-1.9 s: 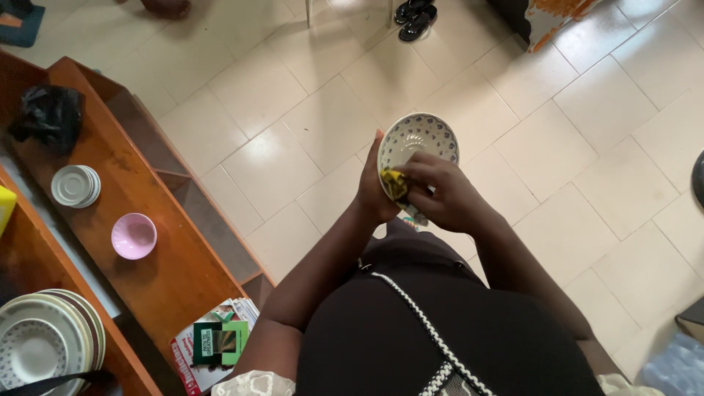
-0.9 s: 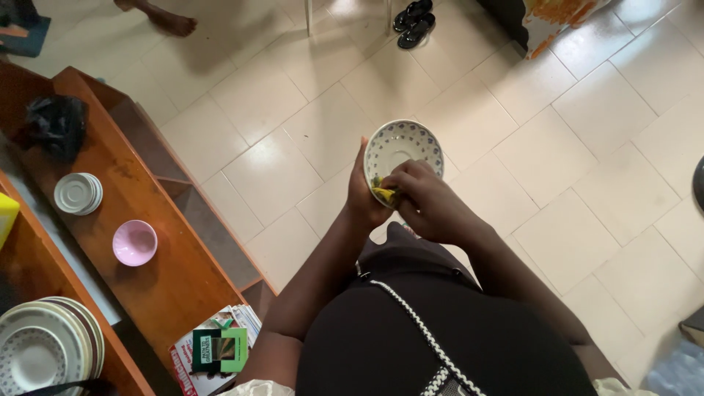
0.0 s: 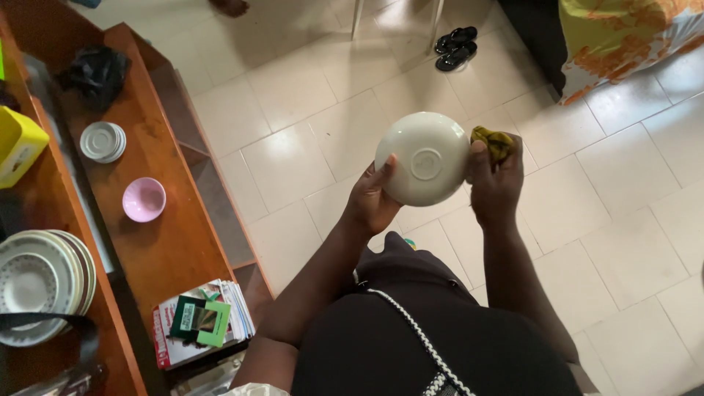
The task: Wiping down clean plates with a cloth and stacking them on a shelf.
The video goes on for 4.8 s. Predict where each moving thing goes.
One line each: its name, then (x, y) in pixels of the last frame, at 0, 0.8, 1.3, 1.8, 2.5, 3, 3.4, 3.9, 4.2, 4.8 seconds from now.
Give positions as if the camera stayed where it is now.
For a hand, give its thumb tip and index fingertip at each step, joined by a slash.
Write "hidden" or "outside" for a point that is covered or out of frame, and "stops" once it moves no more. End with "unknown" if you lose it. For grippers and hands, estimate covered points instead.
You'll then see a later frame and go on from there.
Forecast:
small white saucer with blue floral pattern: (424, 160) (406, 190) (380, 179) (326, 165) (269, 168) (223, 112) (179, 71) (105, 39) (72, 41) (6, 67)
yellow and grey wiping cloth: (492, 144) (408, 159) (420, 174) (376, 187) (316, 172) (272, 98) (229, 42) outside outside outside
left hand: (388, 155)/(412, 147) (399, 185)/(415, 178) (386, 198)/(386, 189) (359, 206)/(315, 164) (285, 214)/(197, 210) (247, 141)/(153, 158) (206, 83)/(104, 113) (134, 51)/outside (87, 53)/outside outside
right hand: (475, 146)/(481, 141) (414, 169)/(404, 157) (418, 137)/(415, 156) (348, 143)/(334, 146) (284, 135)/(274, 135) (238, 75)/(218, 66) (182, 18)/(158, 14) outside outside outside

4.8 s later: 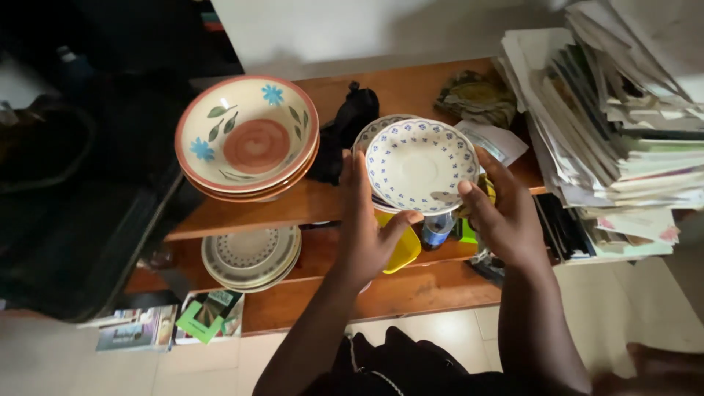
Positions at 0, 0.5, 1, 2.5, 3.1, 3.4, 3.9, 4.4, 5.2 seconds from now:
small white saucer with blue floral pattern: (421, 166) (425, 139) (393, 101) (393, 101) (393, 101) (393, 101) (393, 101) hidden hidden
yellow and grey wiping cloth: (484, 198) (496, 163) (503, 157) (279, 206) (286, 197) (280, 206) (255, 235) (186, 298) outside
white plate with blue floral rim: (244, 244) (244, 244) (244, 244) (244, 244) (173, 203) (132, 225) outside outside outside
left hand: (418, 213)/(358, 154) (443, 178)/(378, 132) (405, 192)/(366, 158) (224, 209)/(230, 208) (238, 202)/(245, 196) (220, 210)/(235, 204) (135, 307)/(123, 277) outside/(166, 339) outside
right hand: (459, 186)/(469, 149) (482, 150)/(481, 124) (481, 153)/(490, 123) (264, 187)/(262, 180) (267, 181)/(273, 190) (263, 192)/(262, 191) (235, 237)/(239, 228) (195, 297)/(172, 287) outside

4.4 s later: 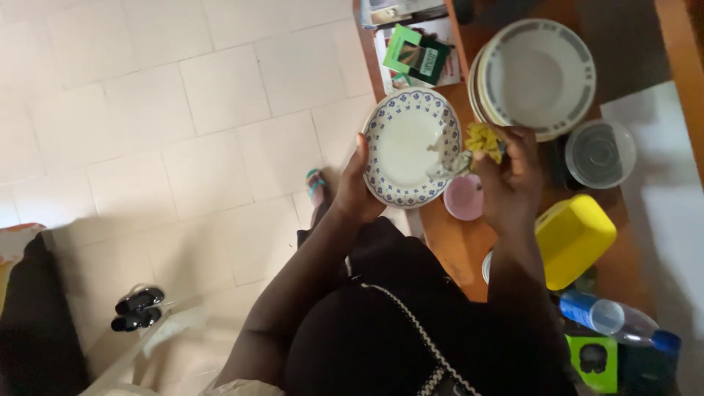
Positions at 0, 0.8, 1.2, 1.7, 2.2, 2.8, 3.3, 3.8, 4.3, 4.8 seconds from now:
yellow and grey wiping cloth: (479, 145) (312, 247) (275, 279) (216, 168) (224, 164) (154, 91) (82, 119) (81, 194) outside outside
white plate with blue floral rim: (411, 147) (224, 314) (116, 309) (85, 227) (111, 144) (72, 120) outside outside outside outside
left hand: (358, 136)/(401, 129) (281, 225)/(326, 202) (198, 254)/(237, 220) (163, 234)/(195, 195) (175, 188)/(200, 154) (148, 170)/(168, 142) (96, 158)/(130, 123) (80, 226)/(86, 172) (48, 213)/(44, 162) (42, 194)/(30, 154)
right hand: (480, 154)/(490, 129) (328, 240)/(305, 232) (292, 265)/(270, 274) (231, 170)/(211, 160) (238, 161)/(219, 155) (160, 100)/(145, 80) (102, 118)/(70, 110) (96, 180)/(70, 195) (9, 187)/outside outside

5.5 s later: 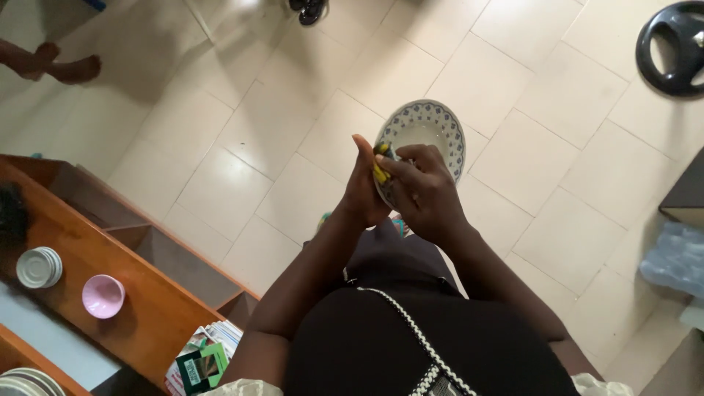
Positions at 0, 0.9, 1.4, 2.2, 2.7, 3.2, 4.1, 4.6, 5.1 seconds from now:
yellow and grey wiping cloth: (383, 163) (360, 187) (338, 154) (339, 190) (339, 161) (314, 172) (323, 147) (317, 176) (315, 232)
white plate with blue floral rim: (420, 151) (322, 166) (326, 201) (330, 191) (342, 179) (344, 165) (359, 172) (347, 173) (305, 177)
left hand: (351, 139)/(416, 145) (259, 173)/(305, 144) (267, 206)/(318, 180) (269, 192)/(327, 169) (285, 179)/(339, 155) (291, 179)/(333, 149) (310, 194)/(341, 154) (303, 203)/(331, 163) (275, 218)/(303, 179)
right hand: (394, 181)/(382, 156) (374, 196)/(360, 190) (347, 161)/(338, 151) (351, 173)/(342, 169) (344, 158)/(348, 132) (334, 190)/(318, 166) (338, 163)/(322, 155) (328, 184)/(309, 166) (336, 241)/(314, 235)

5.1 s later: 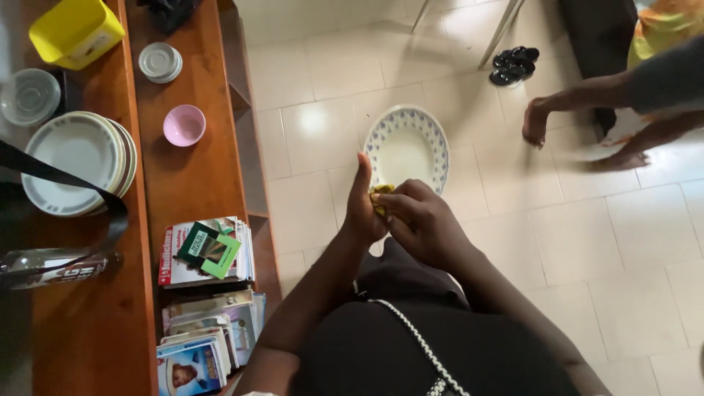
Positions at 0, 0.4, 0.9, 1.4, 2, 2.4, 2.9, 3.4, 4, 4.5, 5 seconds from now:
yellow and grey wiping cloth: (381, 199) (393, 191) (369, 175) (422, 152) (407, 149) (425, 169) (494, 108) (465, 111) (400, 113) (396, 38) (359, 59)
white plate with blue floral rim: (406, 157) (385, 136) (374, 132) (387, 141) (432, 140) (429, 151) (423, 125) (416, 129) (402, 82) (389, 83) (372, 56)
left hand: (355, 162)/(402, 157) (325, 141)/(374, 120) (321, 137)/(368, 120) (328, 139)/(374, 125) (375, 127)/(430, 124) (361, 132)/(415, 124) (361, 144)/(390, 123) (379, 133)/(395, 121) (360, 89)/(387, 81) (398, 99)/(400, 89) (380, 87)/(375, 67)
right hand: (388, 220)/(378, 200) (410, 210)/(390, 198) (385, 198)/(369, 177) (428, 167)/(421, 154) (418, 169)/(409, 151) (433, 191)/(429, 168) (485, 107)/(460, 90) (463, 130)/(459, 112) (401, 134)/(394, 115) (395, 49)/(393, 33) (368, 75)/(359, 63)

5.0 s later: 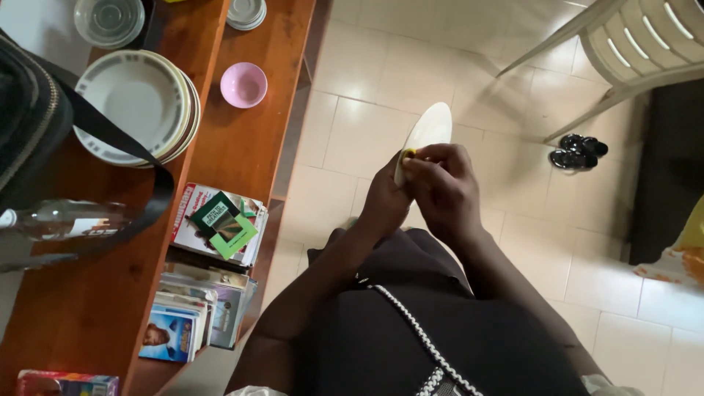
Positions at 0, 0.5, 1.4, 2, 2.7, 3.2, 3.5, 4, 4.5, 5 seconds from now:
yellow and grey wiping cloth: (409, 155) (464, 115) (494, 128) (415, 139) (482, 119) (465, 138) (486, 132) (465, 170) (437, 169) (502, 128)
white plate with blue floral rim: (425, 143) (430, 151) (458, 171) (419, 178) (428, 164) (438, 178) (442, 153) (434, 140) (460, 156) (453, 163)
left hand: (421, 177)/(424, 153) (434, 174)/(432, 151) (460, 185)/(456, 163) (430, 182)/(431, 164) (416, 168)/(417, 149) (432, 178)/(436, 160) (432, 163)/(435, 145) (411, 147)/(418, 128) (400, 151)/(458, 157) (406, 160)/(436, 157)
right hand: (413, 172)/(408, 161) (455, 113)/(458, 105) (487, 126)/(488, 115) (419, 158)/(411, 145) (489, 131)/(485, 115) (470, 156)/(466, 137) (490, 163)/(487, 138) (462, 193)/(464, 170) (426, 195)/(425, 175) (502, 138)/(501, 125)

